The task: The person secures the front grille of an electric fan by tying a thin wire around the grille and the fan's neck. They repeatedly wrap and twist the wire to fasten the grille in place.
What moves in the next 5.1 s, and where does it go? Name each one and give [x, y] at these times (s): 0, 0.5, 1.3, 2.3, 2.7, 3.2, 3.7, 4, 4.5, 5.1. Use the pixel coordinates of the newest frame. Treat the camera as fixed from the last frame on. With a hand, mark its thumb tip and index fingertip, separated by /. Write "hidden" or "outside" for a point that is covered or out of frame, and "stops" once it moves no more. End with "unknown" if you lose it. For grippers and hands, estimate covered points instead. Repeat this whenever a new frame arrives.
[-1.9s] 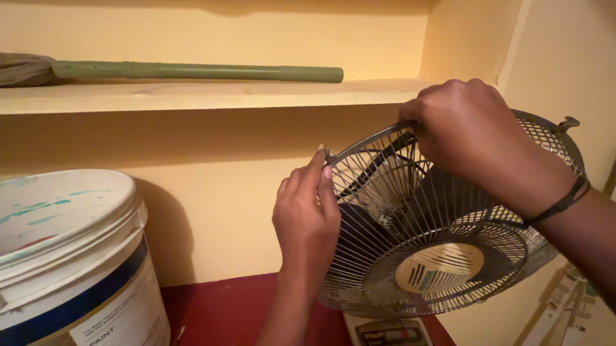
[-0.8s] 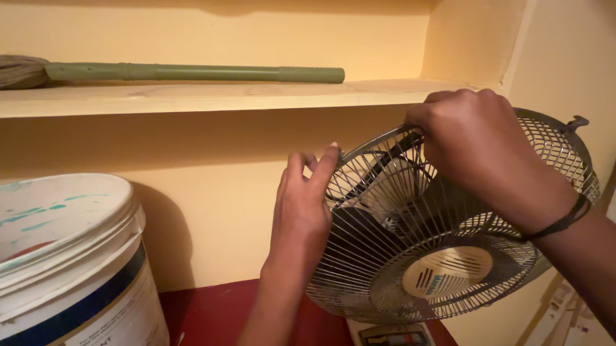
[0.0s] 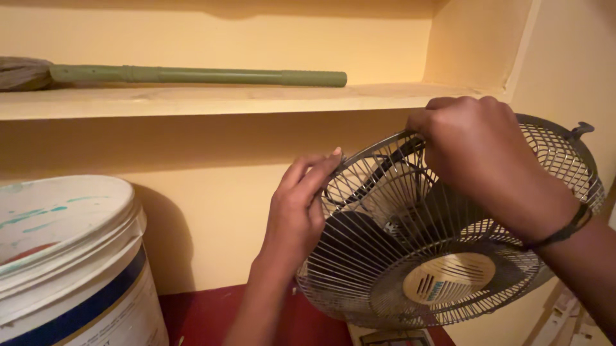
left hand: [311, 189]/[338, 150] [308, 188]/[339, 152] [315, 190]/[339, 150] [365, 189]/[335, 151] [407, 229]/[333, 147] [389, 194]/[332, 145] [371, 189]/[337, 148] [371, 185]/[337, 144] [363, 175]/[341, 146] [362, 175]/[342, 148]
right hand: [443, 138]/[413, 130] [438, 140]/[411, 132] [378, 158]/[357, 140] [370, 153]/[373, 152] [371, 150]/[374, 151] [368, 152]/[373, 153] [369, 150]/[373, 154] [371, 158]/[374, 156] [369, 157]/[371, 155] [366, 156]/[365, 154]

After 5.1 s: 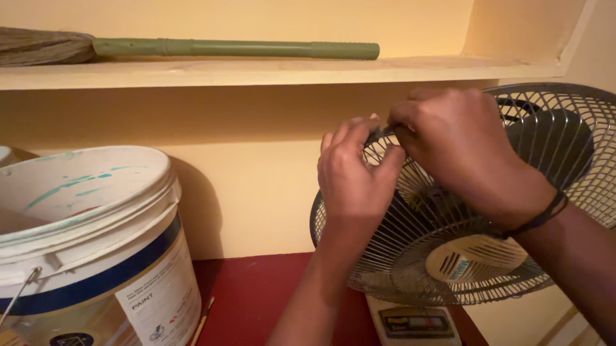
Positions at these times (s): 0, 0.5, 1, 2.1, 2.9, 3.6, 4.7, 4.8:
left hand: [395, 147]/[376, 120] [395, 156]/[376, 103] [363, 147]/[358, 146] [363, 143]/[372, 148] [366, 147]/[371, 150] [367, 146]/[361, 141] [390, 156]/[368, 132] [388, 158]/[366, 133]
right hand: [399, 129]/[399, 126] [401, 126]/[399, 125] [403, 124]/[404, 123] [385, 123]/[393, 126] [384, 119]/[408, 133] [399, 141]/[411, 133] [399, 143]/[412, 138] [399, 141]/[418, 134]

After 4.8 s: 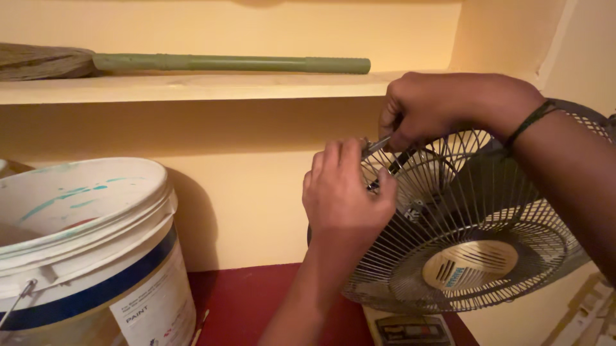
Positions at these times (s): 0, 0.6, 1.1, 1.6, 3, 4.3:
left hand: [383, 172]/[361, 148] [381, 171]/[368, 143] [386, 175]/[371, 143] [383, 175]/[374, 149] [359, 161]/[358, 158] [347, 171]/[346, 171]
right hand: [392, 155]/[410, 149] [392, 154]/[412, 149] [391, 155]/[408, 150] [392, 157]/[406, 151] [375, 140]/[393, 140] [382, 146]/[392, 123]

